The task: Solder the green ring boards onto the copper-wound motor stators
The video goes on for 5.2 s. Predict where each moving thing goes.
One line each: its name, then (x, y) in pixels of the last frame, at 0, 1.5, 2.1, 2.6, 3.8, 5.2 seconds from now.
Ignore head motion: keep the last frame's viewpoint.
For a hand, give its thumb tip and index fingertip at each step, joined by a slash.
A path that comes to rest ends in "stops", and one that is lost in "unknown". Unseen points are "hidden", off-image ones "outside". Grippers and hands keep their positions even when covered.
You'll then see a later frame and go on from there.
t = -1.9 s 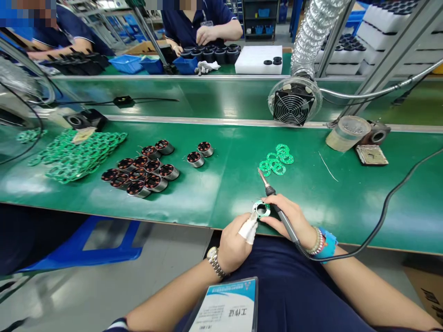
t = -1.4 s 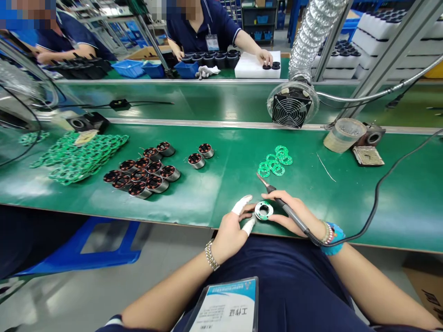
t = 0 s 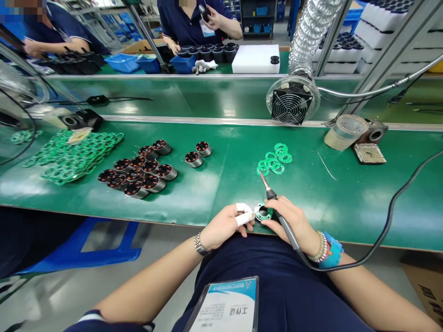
soldering iron: (282, 217) (280, 215) (279, 214) (279, 215) (281, 213) (284, 177)
motor stator with green ring board: (263, 213) (251, 215) (255, 211) (259, 211) (264, 204) (210, 104)
left hand: (257, 216)/(254, 219) (255, 210)/(253, 220) (254, 210)/(253, 218) (253, 211)/(255, 211) (252, 221)/(260, 207) (215, 156)/(211, 149)
right hand: (265, 221)/(264, 209) (265, 219)/(261, 207) (265, 218)/(262, 208) (265, 219)/(262, 208) (266, 219)/(263, 205) (274, 181)/(272, 167)

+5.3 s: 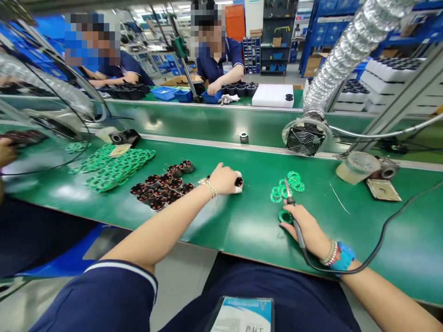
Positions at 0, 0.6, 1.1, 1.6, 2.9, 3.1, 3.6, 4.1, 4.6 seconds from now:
soldering iron: (295, 220) (298, 240) (300, 247) (332, 245) (330, 248) (334, 247) (367, 223) (330, 240) (319, 236)
copper-wound motor stator: (237, 183) (264, 241) (270, 248) (275, 240) (273, 236) (274, 235) (275, 237) (275, 238) (273, 241)
green ring board: (285, 217) (286, 231) (282, 232) (285, 233) (285, 233) (285, 233) (285, 233) (295, 232) (294, 234)
left hand: (243, 191)/(239, 185) (268, 249)/(267, 228) (269, 255)/(274, 233) (268, 248)/(276, 231) (270, 247)/(276, 228) (270, 247)/(276, 228) (271, 247)/(277, 228) (274, 247)/(275, 227) (278, 251)/(271, 228)
right hand: (285, 224)/(282, 210) (284, 236)/(282, 225) (288, 242)/(284, 234) (310, 241)/(307, 237) (308, 244)/(305, 240) (310, 242)/(307, 239) (343, 210)/(342, 203) (317, 235)/(308, 227) (296, 236)/(300, 220)

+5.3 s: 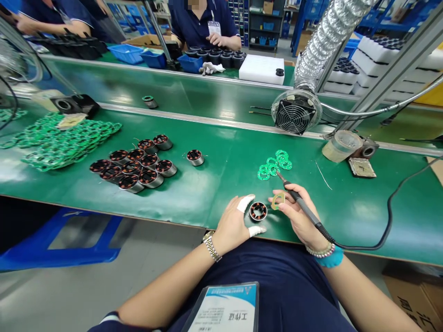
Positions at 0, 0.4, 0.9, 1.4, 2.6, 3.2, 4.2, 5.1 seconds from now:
soldering iron: (302, 204) (279, 205) (274, 209) (287, 208) (288, 214) (276, 214) (262, 215) (276, 221)
copper-wound motor stator: (258, 212) (252, 215) (257, 214) (257, 213) (260, 214) (254, 215) (249, 213) (252, 214)
green ring board: (278, 200) (261, 203) (258, 213) stops
left hand: (263, 228)/(255, 197) (262, 223)/(257, 203) (256, 225)/(261, 213) (256, 222)/(258, 213) (258, 223)/(258, 215) (245, 209)/(246, 209) (250, 211)/(246, 211) (249, 210)/(246, 211)
right hand: (280, 204)/(288, 188) (257, 215)/(263, 189) (255, 223)/(255, 201) (269, 206)/(268, 192) (269, 218)/(271, 198) (260, 220)/(257, 204) (255, 212)/(246, 205) (263, 219)/(257, 211)

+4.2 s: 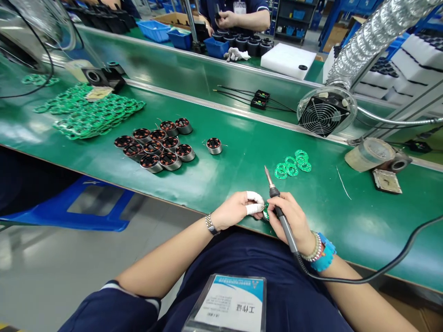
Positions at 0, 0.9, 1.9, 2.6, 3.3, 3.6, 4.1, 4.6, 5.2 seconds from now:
soldering iron: (282, 216) (297, 225) (320, 227) (292, 221) (293, 218) (289, 216) (307, 225) (329, 240) (298, 219)
left hand: (269, 210)/(263, 209) (266, 209)/(263, 209) (265, 209)/(262, 209) (257, 217)/(259, 206) (272, 216)/(268, 214) (272, 214)/(267, 212) (269, 214)/(264, 213) (266, 213)/(264, 212) (265, 211)/(263, 211)
right hand: (273, 211)/(266, 204) (281, 220)/(277, 212) (301, 221)/(296, 211) (278, 221)/(276, 205) (279, 215)/(275, 205) (277, 212)/(272, 203) (289, 216)/(285, 210) (301, 230)/(293, 224) (282, 222)/(277, 207)

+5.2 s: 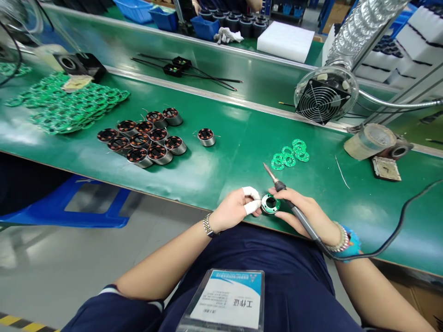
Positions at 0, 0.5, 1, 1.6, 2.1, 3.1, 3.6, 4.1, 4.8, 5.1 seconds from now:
soldering iron: (296, 210) (297, 215) (290, 215) (328, 232) (332, 238) outside (415, 194) (384, 206) (303, 210) (302, 210)
copper-wound motor stator: (270, 205) (274, 206) (271, 207) (274, 206) (274, 206) (324, 220) (324, 220) (324, 220) (285, 205) (284, 205)
green ring board: (271, 203) (275, 204) (272, 203) (275, 204) (275, 203) (322, 218) (322, 218) (322, 218) (284, 203) (284, 203)
left hand: (262, 203)/(260, 203) (264, 211)/(266, 211) (274, 211)/(267, 210) (269, 210)/(264, 210) (267, 210)/(264, 209) (332, 196)/(316, 37) unknown
right hand: (279, 213)/(274, 199) (277, 214)/(279, 199) (277, 208)/(270, 203) (303, 223)/(299, 209) (304, 227)/(295, 222) (424, 163)/(428, 152) unknown

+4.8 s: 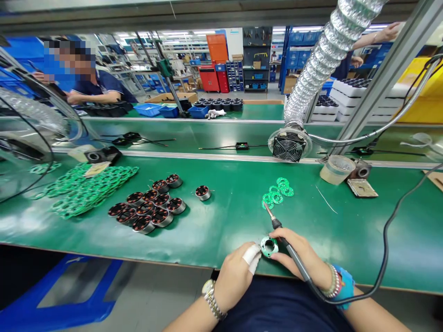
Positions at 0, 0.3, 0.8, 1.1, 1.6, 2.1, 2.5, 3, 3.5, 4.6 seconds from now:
left hand: (256, 256)/(262, 250) (254, 259)/(263, 253) (259, 255)/(263, 252) (261, 252)/(262, 256) (252, 270)/(266, 253) (258, 252)/(263, 254) (260, 250)/(263, 250) (262, 248)/(259, 253) (267, 246)/(262, 250) (264, 244)/(263, 255)

